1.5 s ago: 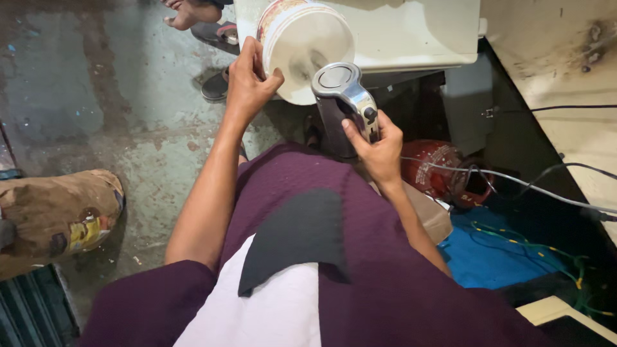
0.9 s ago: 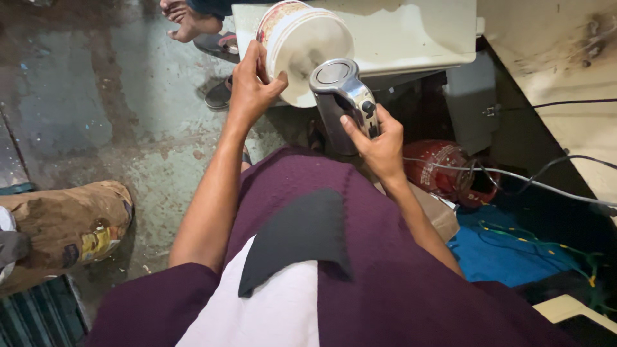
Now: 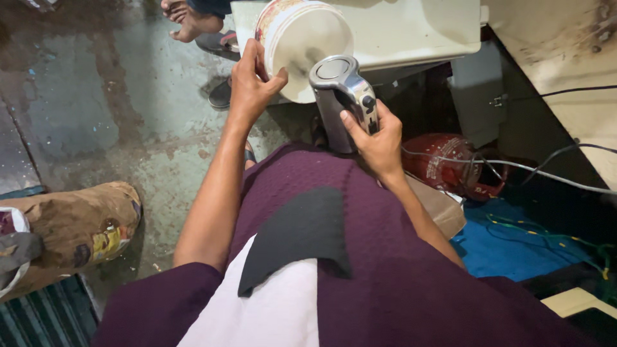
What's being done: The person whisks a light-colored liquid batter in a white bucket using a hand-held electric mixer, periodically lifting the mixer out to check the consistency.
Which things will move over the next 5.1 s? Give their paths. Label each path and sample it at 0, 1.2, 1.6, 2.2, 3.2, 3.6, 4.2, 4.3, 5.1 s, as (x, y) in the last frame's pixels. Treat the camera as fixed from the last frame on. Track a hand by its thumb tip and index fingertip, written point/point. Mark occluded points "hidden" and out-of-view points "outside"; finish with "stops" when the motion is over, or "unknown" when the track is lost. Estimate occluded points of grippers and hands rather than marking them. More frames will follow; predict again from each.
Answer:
left hand: (286, 70)/(262, 63) (287, 69)/(262, 62) (285, 69)/(261, 63) (288, 71)/(265, 62) (287, 69)/(267, 60) (286, 71)/(267, 60) (289, 69)/(269, 56) (290, 68)/(270, 55) (290, 66)/(275, 46)
right hand: (345, 113)/(353, 109) (346, 119)/(353, 114) (346, 120)/(355, 119) (345, 121)/(354, 123) (347, 121)/(356, 125) (345, 119)/(352, 119) (345, 118)/(353, 120) (346, 120)/(354, 122) (353, 116)/(361, 122)

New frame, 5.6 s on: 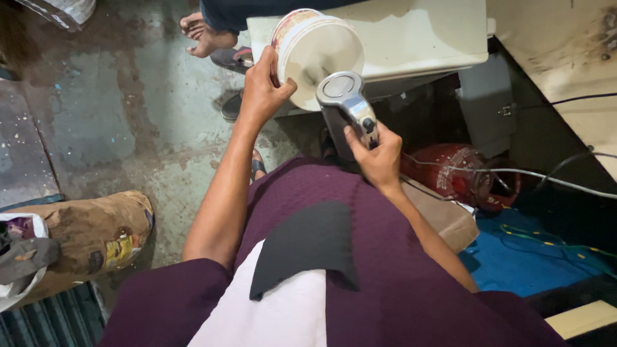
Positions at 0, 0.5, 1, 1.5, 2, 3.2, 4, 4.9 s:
white plastic bucket: (317, 59) (314, 59) (313, 59) (314, 59) (313, 59) (314, 60) (307, 71) (301, 77)
left hand: (292, 78)/(274, 67) (287, 76)/(271, 65) (286, 75)/(269, 64) (285, 78)/(268, 65) (287, 79)/(269, 65) (285, 79)/(270, 64) (281, 87)/(265, 73) (275, 90)/(258, 79)

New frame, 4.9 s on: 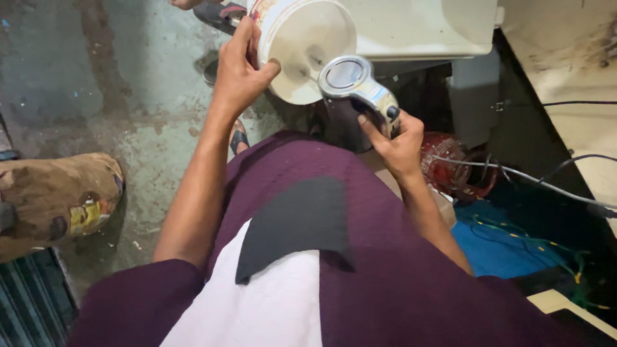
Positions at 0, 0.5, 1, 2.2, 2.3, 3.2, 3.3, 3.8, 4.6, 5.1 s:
silver electric hand mixer: (355, 98) (346, 101) (350, 97) (350, 93) (353, 95) (356, 91) (345, 96) (353, 94) (342, 91) (351, 89)
white plastic bucket: (305, 48) (311, 41) (311, 37) (311, 25) (312, 25) (315, 24) (314, 24) (312, 28) (312, 25) (311, 23)
left hand: (275, 61)/(257, 46) (283, 58)/(263, 43) (281, 56)/(260, 39) (284, 43)/(262, 32) stops
right hand: (361, 118)/(366, 115) (351, 124)/(358, 118) (354, 120)/(361, 116) (355, 115)/(361, 117) (353, 115)/(363, 120) (354, 115)/(365, 103) (346, 121)/(360, 117) (356, 116)/(369, 119) (346, 115)/(359, 111) (353, 114)/(364, 103)

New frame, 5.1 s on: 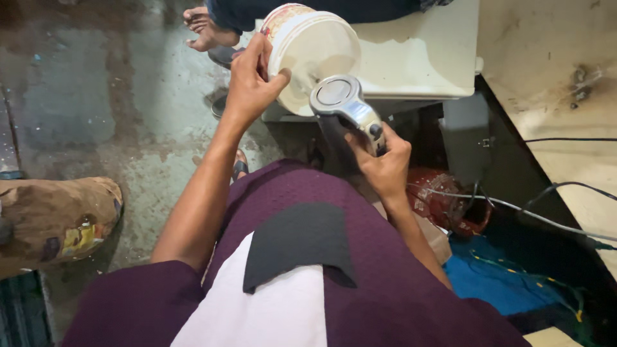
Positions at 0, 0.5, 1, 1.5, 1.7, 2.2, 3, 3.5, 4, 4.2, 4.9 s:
left hand: (286, 72)/(266, 61) (286, 72)/(264, 64) (288, 75)/(268, 67) (292, 73)/(271, 61) (293, 75)/(273, 63) (293, 74)/(274, 61) (295, 73)/(273, 63) (294, 70)/(269, 62) (294, 66)/(269, 62) (298, 68)/(272, 66) (299, 74)/(275, 67)
right hand: (347, 137)/(357, 128) (345, 137)/(357, 135) (345, 134)/(359, 137) (341, 137)/(353, 139) (348, 135)/(359, 137) (347, 139)/(359, 132) (358, 137)/(367, 129) (352, 140)/(363, 137) (357, 140)/(369, 142) (352, 145)/(364, 137) (357, 143)/(364, 136)

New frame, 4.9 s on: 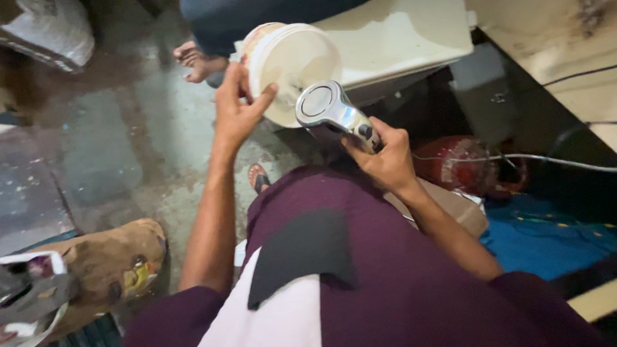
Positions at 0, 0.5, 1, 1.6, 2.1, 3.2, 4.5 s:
silver electric hand mixer: (334, 120) (334, 115) (329, 115) (334, 116) (333, 118) (337, 115) (340, 109)
white plastic bucket: (292, 73) (288, 70) (292, 63) (290, 64) (292, 66) (291, 69) (296, 60)
left hand: (275, 84)/(250, 83) (271, 85)/(245, 84) (276, 81)/(250, 81) (276, 82)/(249, 83) (276, 81)/(251, 78) (274, 84)/(249, 82) (279, 74)/(256, 70)

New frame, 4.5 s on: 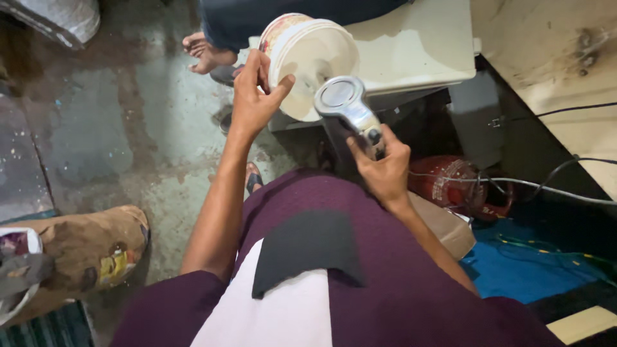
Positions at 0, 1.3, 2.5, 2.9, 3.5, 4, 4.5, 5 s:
right hand: (348, 139)/(360, 132) (354, 142)/(366, 135) (349, 143)/(359, 130) (352, 142)/(362, 134) (353, 142)/(362, 135) (359, 146)/(367, 135) (352, 145)/(361, 132) (349, 146)/(361, 148)

